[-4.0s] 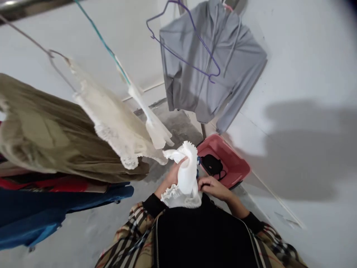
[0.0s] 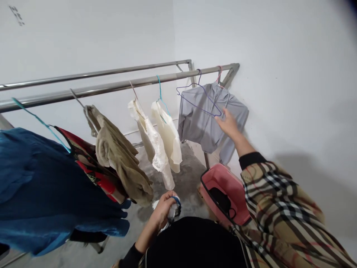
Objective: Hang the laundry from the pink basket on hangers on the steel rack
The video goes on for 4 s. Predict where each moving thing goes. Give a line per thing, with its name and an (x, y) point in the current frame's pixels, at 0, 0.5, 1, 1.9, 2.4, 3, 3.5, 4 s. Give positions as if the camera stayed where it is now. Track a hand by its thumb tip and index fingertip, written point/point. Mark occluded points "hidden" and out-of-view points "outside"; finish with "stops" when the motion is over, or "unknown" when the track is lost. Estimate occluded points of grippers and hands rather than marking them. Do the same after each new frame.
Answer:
white top with blue trim: (173, 209) (170, 217) (174, 199) (173, 198) (182, 199) (191, 196) stops
purple wire hanger: (200, 97) (197, 95) (207, 189) (201, 198) (197, 176) (223, 187) (207, 187) (191, 189)
left hand: (180, 199)/(177, 200) (173, 206)/(171, 208) (170, 183)/(168, 183) (182, 193)/(184, 190) (177, 186)/(179, 181) (188, 194)/(192, 189) (175, 196)/(178, 190) (165, 200)/(167, 194)
right hand: (216, 116)/(219, 111) (211, 106)/(207, 109) (212, 195)/(210, 193) (197, 192)/(197, 199) (208, 180)/(210, 175) (190, 189)/(190, 187) (204, 188)/(204, 192) (216, 185)/(214, 187)

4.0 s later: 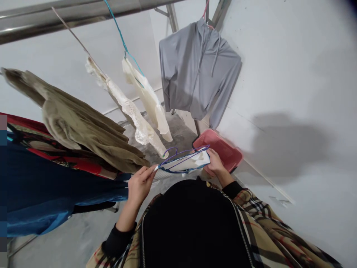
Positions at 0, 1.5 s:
white top with blue trim: (183, 164) (226, 147)
purple wire hanger: (181, 157) (206, 112)
right hand: (205, 149)/(203, 151) (237, 117)/(238, 118)

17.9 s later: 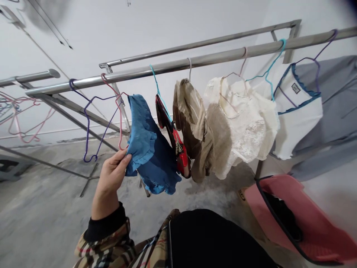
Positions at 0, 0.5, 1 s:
blue ruffled blouse: (150, 147) (149, 149) (143, 154)
left hand: (132, 156)/(134, 150) (132, 155)/(131, 150) (131, 158)/(137, 159)

